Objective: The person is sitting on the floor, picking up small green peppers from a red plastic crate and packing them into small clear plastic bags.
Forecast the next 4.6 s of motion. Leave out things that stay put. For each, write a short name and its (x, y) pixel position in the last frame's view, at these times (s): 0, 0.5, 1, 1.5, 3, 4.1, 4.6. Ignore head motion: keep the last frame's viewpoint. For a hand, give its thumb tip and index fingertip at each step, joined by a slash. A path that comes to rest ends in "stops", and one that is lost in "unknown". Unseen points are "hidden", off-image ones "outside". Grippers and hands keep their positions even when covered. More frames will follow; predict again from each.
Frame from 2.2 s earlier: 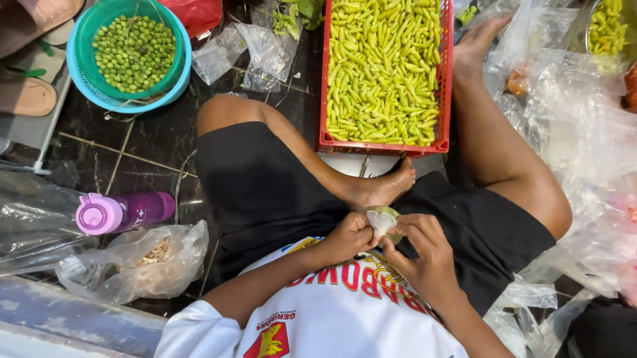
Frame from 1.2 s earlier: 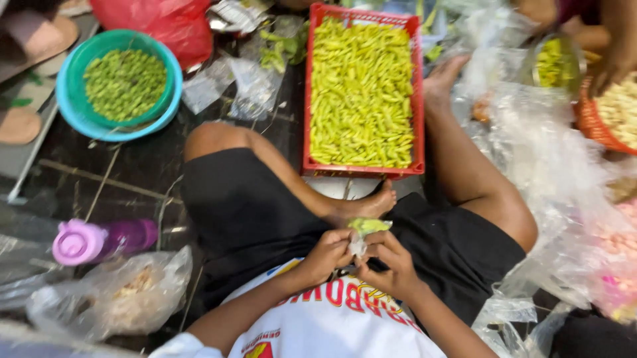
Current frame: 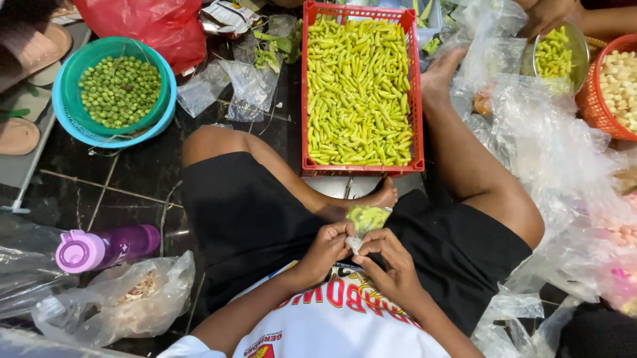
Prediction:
small knotted bag of green peppers: (365, 221) (359, 218) (365, 197) (371, 189) (484, 109) hidden hidden
left hand: (354, 237)/(349, 243) (357, 225)/(359, 229) (358, 214)/(368, 196) (373, 217)/(368, 216) (350, 211)/(360, 216) (342, 211)/(350, 206) (324, 218)/(332, 219)
right hand: (357, 259)/(359, 255) (372, 229)/(372, 231) (385, 205)/(386, 207) (375, 200)/(378, 201) (504, 96)/(505, 89) (360, 195)/(344, 187) (329, 218)/(316, 203)

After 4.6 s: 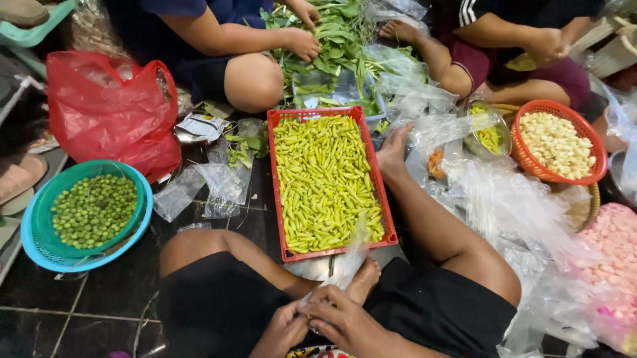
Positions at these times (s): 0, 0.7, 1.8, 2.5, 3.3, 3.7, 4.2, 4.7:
long clear plastic bag: (344, 264) (274, 308) (280, 238) (310, 193) (319, 182) (320, 184) (312, 179) (315, 178)
handful of small green peppers: hidden hidden hidden (356, 187) (362, 170) (358, 190) (359, 177) (360, 192)
left hand: (310, 311)/(318, 310) (305, 347)/(296, 357) (269, 253)/(273, 233) (306, 211)/(305, 200) (331, 198)/(333, 190) (340, 208)/(340, 195) (345, 201)/(342, 187) (345, 209)/(342, 196)
right hand: (314, 320)/(299, 306) (315, 313)/(316, 311) (312, 203)/(322, 187) (347, 192)/(346, 185) (352, 181)/(350, 169) (344, 196)/(342, 183) (346, 185)/(341, 186) (363, 192)/(351, 178)

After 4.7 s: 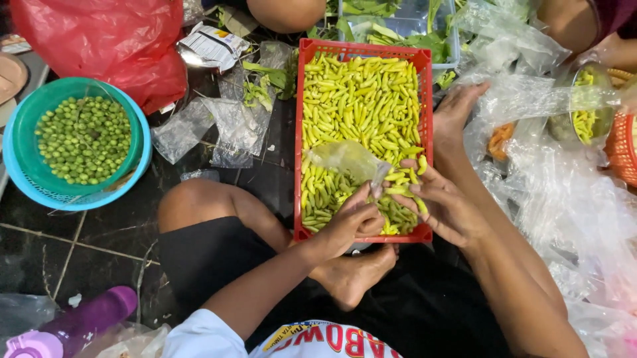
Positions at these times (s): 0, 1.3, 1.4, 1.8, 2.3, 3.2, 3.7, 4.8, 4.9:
long clear plastic bag: (352, 162) (341, 166) (341, 166) (337, 165) (341, 171) (340, 175) (346, 181) (338, 177) (335, 176)
handful of small green peppers: hidden hidden hidden hidden hidden hidden (384, 147) (392, 194) (388, 201)
left hand: (383, 212)/(384, 196) (373, 216)/(373, 199) (372, 218)/(372, 201) (366, 214)/(364, 199) (368, 222)/(376, 203) (356, 231)/(363, 221) (359, 231)/(377, 216) (366, 217)/(375, 200) (365, 216)/(372, 199)
right hand: (410, 189)/(398, 162) (391, 199)/(374, 172) (388, 196)/(374, 171) (375, 195)/(373, 181) (384, 197)/(375, 185) (331, 117)/(329, 88) (403, 137)/(401, 121) (386, 204)/(381, 180) (392, 191)/(382, 180)

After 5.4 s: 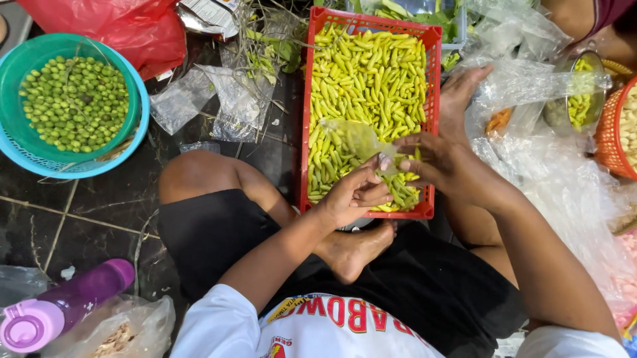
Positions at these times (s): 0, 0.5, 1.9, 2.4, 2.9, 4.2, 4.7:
handful of small green peppers: hidden hidden (412, 157) (397, 160) (391, 159) hidden hidden
left hand: (379, 183)/(388, 164) (378, 187)/(397, 163) (360, 177)/(388, 150) (365, 180)/(384, 169) (366, 180)/(382, 164) (347, 166)/(362, 155) (347, 164)/(360, 157)
right hand: (403, 167)/(396, 144) (398, 165)/(392, 138) (395, 160)/(398, 145) (392, 170)/(393, 155) (382, 158)/(391, 141) (490, 58)/(483, 57) (384, 159)/(385, 141)

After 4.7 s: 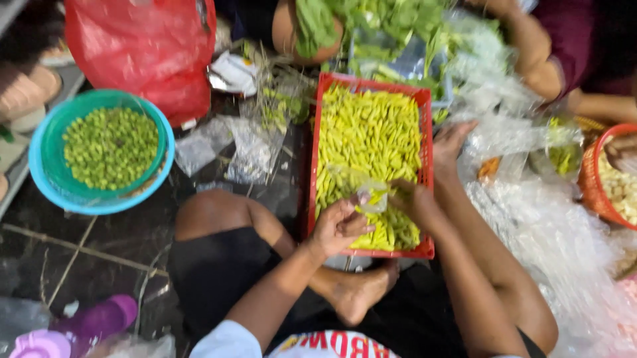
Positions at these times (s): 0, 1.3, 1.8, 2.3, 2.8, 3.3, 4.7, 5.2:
handful of small green peppers: (397, 195) (387, 199) (382, 203) (372, 209) (383, 199) hidden hidden hidden
left hand: (352, 209)/(364, 202) (358, 210)/(372, 198) (361, 210)/(372, 201) (354, 204)/(342, 223) (355, 215)/(373, 201) (355, 218)/(373, 204) (367, 232)/(379, 219) (370, 230)/(387, 204)
right hand: (386, 205)/(386, 188) (381, 207)/(380, 195) (382, 211)/(373, 187) (371, 203)/(371, 186) (387, 184)/(384, 179) (383, 129)/(390, 110) (398, 223)/(395, 202) (387, 216)/(385, 198)

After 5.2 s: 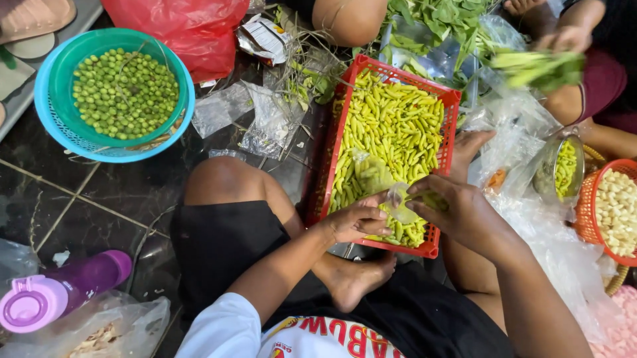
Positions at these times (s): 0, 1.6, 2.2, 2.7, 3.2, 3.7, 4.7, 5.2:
handful of small green peppers: hidden hidden hidden (421, 170) (429, 210) (421, 201) (429, 194) hidden
left hand: (386, 218)/(407, 196) (382, 224)/(400, 210) (377, 222)/(396, 204) (380, 218)/(397, 205) (385, 223)/(398, 211) (387, 222)/(410, 203) (387, 223)/(408, 202) (392, 216)/(414, 196)
right hand: (411, 207)/(411, 189) (419, 172)/(420, 154) (458, 126)/(451, 127) (408, 174)/(414, 161) (418, 215)/(412, 204) (407, 200)/(402, 199) (425, 203)/(417, 169) (453, 139)/(452, 128)

